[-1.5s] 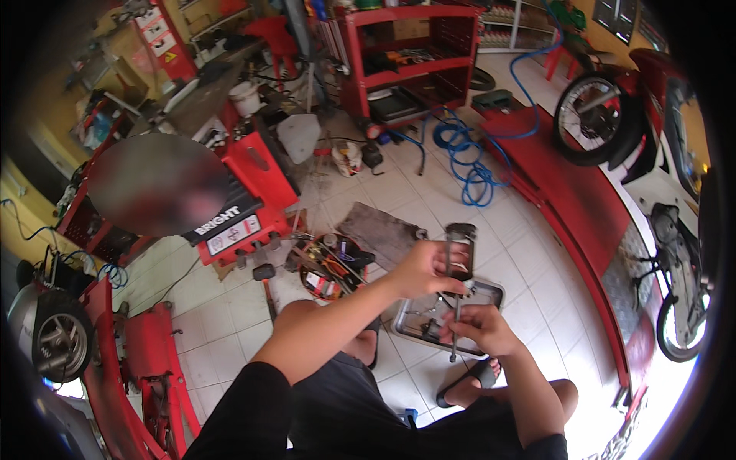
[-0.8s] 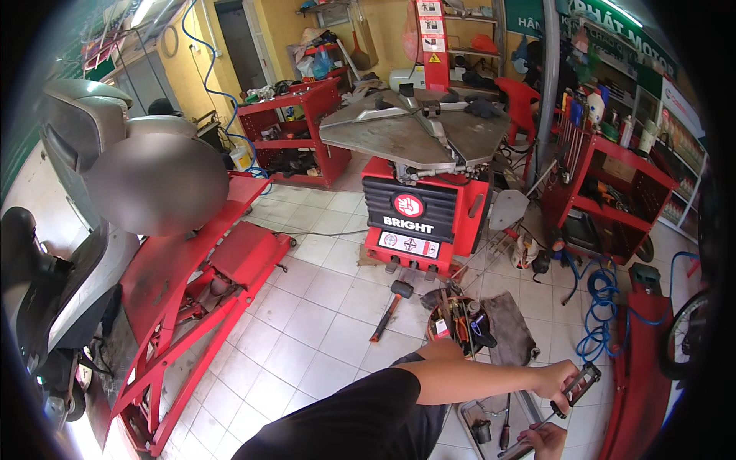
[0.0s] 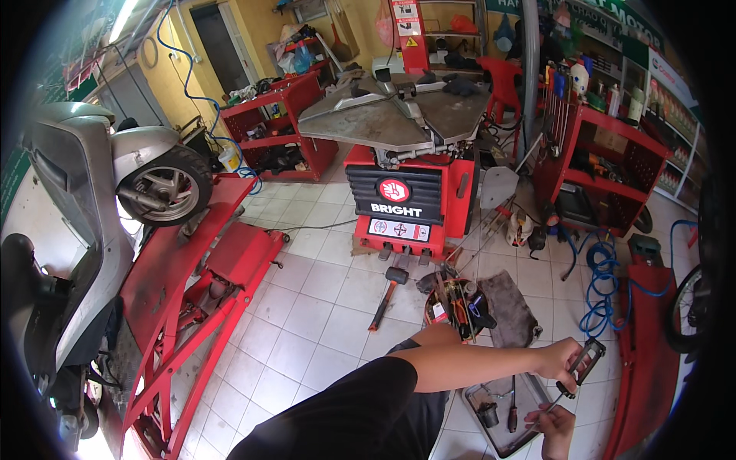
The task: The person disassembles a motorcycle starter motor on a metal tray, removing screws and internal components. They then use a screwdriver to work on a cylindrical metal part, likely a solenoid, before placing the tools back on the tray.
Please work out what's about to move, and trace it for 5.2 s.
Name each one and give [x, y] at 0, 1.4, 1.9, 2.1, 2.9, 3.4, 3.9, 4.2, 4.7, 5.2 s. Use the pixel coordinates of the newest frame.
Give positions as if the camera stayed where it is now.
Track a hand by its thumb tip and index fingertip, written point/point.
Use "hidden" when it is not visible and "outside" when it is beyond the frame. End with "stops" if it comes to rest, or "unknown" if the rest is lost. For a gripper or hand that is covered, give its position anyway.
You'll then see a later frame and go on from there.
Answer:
open cage-like metal motor housing: [583, 365] [585, 360] [601, 365] [606, 383] [605, 378] [589, 361] [588, 346] [588, 348] [583, 335] [587, 326]
slim metal socket wrench: [543, 415] [548, 409] [532, 413] [534, 409] [537, 405] [532, 408] [546, 395] [543, 391] [521, 399] [505, 404]
left hand: [569, 393]/[588, 369] [571, 391]/[590, 366] [552, 388]/[579, 360] [548, 405]/[580, 376] [554, 400]/[580, 370] [561, 373]/[571, 350] [571, 356]/[573, 337] [571, 356]/[574, 335] [570, 319]/[570, 324] [571, 315]/[575, 322]
right hand: [539, 420]/[539, 410] [548, 411]/[545, 404] [534, 407]/[534, 400] [526, 409]/[540, 406] [531, 407]/[543, 402] [528, 414]/[533, 411] [543, 401]/[535, 396] [531, 407]/[540, 410] [503, 432]/[504, 429] [495, 417]/[496, 408]

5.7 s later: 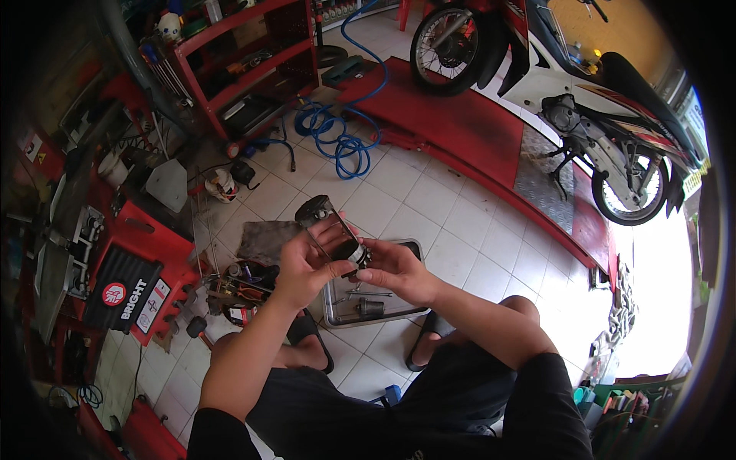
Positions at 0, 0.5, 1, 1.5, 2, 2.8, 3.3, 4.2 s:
open cage-like metal motor housing: [333, 236] [347, 274] [339, 330] [358, 244] [350, 278] [333, 294] stops
dark cylindrical metal motor body: [370, 308] [370, 308] [370, 308] [370, 308] [370, 308] [370, 308] [368, 307] [376, 293]
left hand: [352, 266]/[340, 214] [365, 316]/[356, 236] [375, 347]/[377, 269] [220, 236]/[327, 203] [320, 279]/[311, 252] [313, 285]/[307, 258] [331, 286]/[328, 258] [352, 304]/[371, 267]
right hand: [363, 275]/[353, 240] [375, 309]/[359, 251] [394, 331]/[356, 273] [420, 263]/[374, 246] [367, 277]/[374, 278] [382, 282]/[384, 287] [379, 317]/[377, 307] [392, 305]/[383, 311]

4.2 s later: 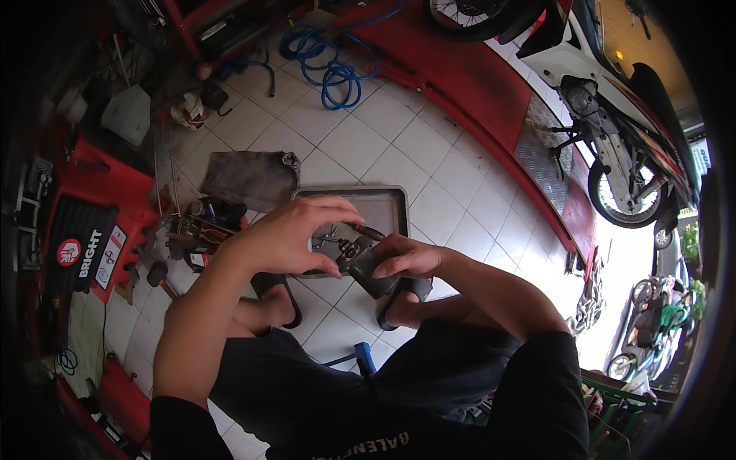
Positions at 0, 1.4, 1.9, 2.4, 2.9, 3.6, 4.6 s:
slim metal socket wrench: [342, 241] [342, 241] [342, 241] [342, 241] [330, 240] [355, 234] [333, 232]
dark cylindrical metal motor body: [370, 268] [368, 307] [386, 220] [386, 210] stops
left hand: [332, 271]/[360, 225] [338, 326]/[378, 261] [309, 255]/[317, 198] [314, 260]/[319, 207] [305, 252]/[304, 199] [289, 256]/[287, 206] [291, 267]/[288, 214]
right hand: [378, 272]/[366, 275] [378, 307]/[357, 319] [381, 233]/[393, 226] [388, 220]/[395, 215] [347, 252]/[346, 247] [366, 244]/[367, 245] [348, 243]/[349, 242]

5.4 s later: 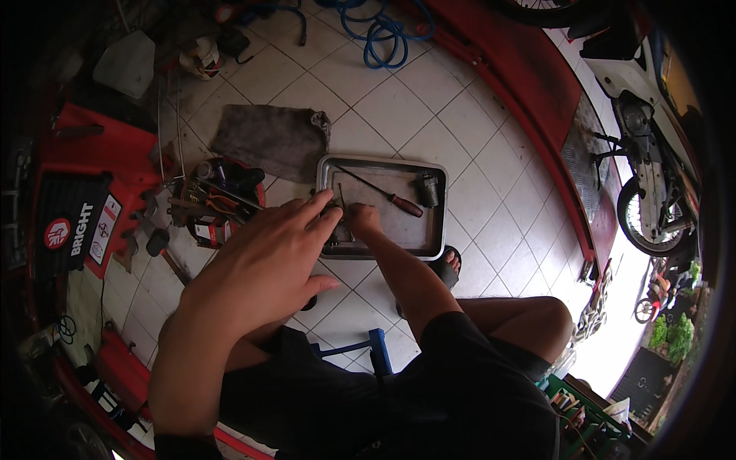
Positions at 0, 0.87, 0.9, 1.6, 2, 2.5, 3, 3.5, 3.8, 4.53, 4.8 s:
slim metal socket wrench: [343, 200] [357, 217] stops
long screwdriver with dark red handle: [381, 192] [381, 192] [381, 192] [381, 192] [384, 199] [381, 208] [395, 202] [551, 238] [550, 222] [605, 329] [509, 314]
dark cylindrical metal motor body: [427, 190] [427, 190] [427, 190] [427, 190] [427, 190] [427, 190] [427, 190] [426, 189] [423, 190] [401, 253] [406, 262]
left hand: [329, 281]/[331, 209] [326, 285]/[331, 213] [325, 285]/[330, 214] [316, 291]/[319, 220] [338, 274]/[332, 246] [356, 272]/[355, 239] [358, 266]/[358, 242] [425, 195]/[405, 194] [427, 198]/[411, 195] [386, 217]/[398, 178] [316, 197]/[368, 167]
right hand: [351, 213]/[352, 208] [349, 183]/[355, 186] [349, 182]/[355, 185] [357, 171]/[364, 171] [345, 193]/[348, 185] [373, 203]/[372, 196] [407, 216]/[405, 212] [535, 268]/[535, 267] [540, 258]/[532, 257] [549, 310]/[526, 262] [511, 334]/[491, 293]

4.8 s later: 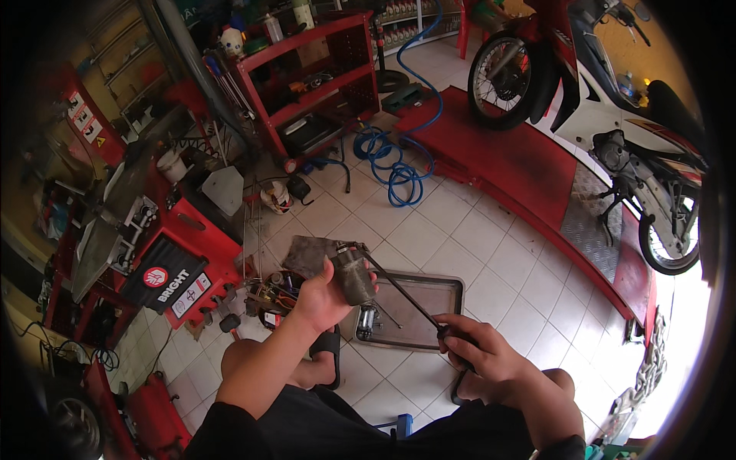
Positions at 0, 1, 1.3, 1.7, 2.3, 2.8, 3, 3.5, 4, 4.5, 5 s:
long screwdriver with dark red handle: [420, 309] [418, 317] [415, 317] [415, 318] [410, 324] [408, 347] [408, 365] [409, 375] stops
dark cylindrical metal motor body: [353, 276] [368, 273] [365, 273] [367, 277] [369, 276] [383, 294] [393, 308] [403, 322] stops
left hand: [326, 259]/[355, 254] [355, 243]/[360, 257] [355, 244]/[358, 258] [361, 249]/[361, 261] [364, 244]/[364, 256] [392, 268]/[389, 275] [405, 289]/[400, 289] [413, 299]/[409, 306] [415, 301]/[417, 315] [409, 299]/[413, 314] [409, 298]/[413, 313]
right hand: [450, 341]/[437, 320] [447, 345]/[432, 325] [443, 348]/[431, 323] [436, 347]/[430, 328] [429, 354]/[415, 339] [413, 364]/[396, 363] [401, 396]/[398, 388] [405, 377]/[399, 377] stops

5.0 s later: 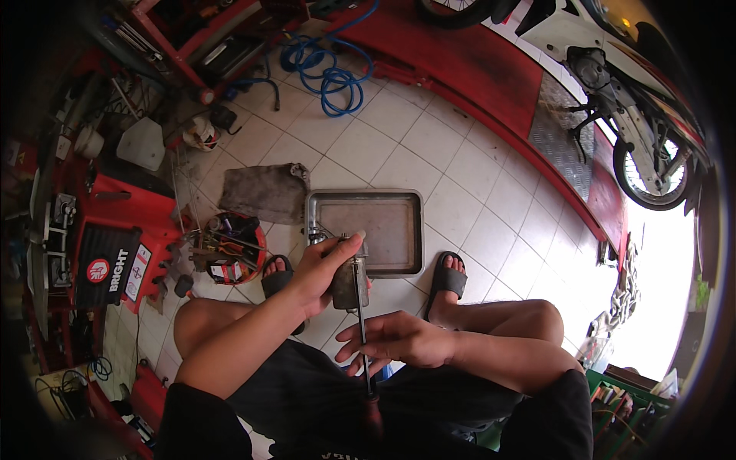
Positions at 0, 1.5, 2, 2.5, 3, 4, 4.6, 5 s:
long screwdriver with dark red handle: [365, 347] [360, 349] [361, 351] [411, 281] [409, 259] [416, 264] [419, 244] [411, 265]
dark cylindrical metal motor body: [348, 281] hidden [348, 279] [351, 271] [359, 267] [344, 261] [333, 248] [312, 234]
small metal screw: hidden hidden hidden [370, 269] hidden hidden [386, 226] hidden
right hand: [359, 349]/[353, 348] [357, 360]/[347, 352] [349, 348]/[335, 351] [373, 285]/[376, 282] [368, 262]/[377, 259] [367, 276]/[376, 265] [386, 238]/[390, 240] [402, 236]/[408, 240]

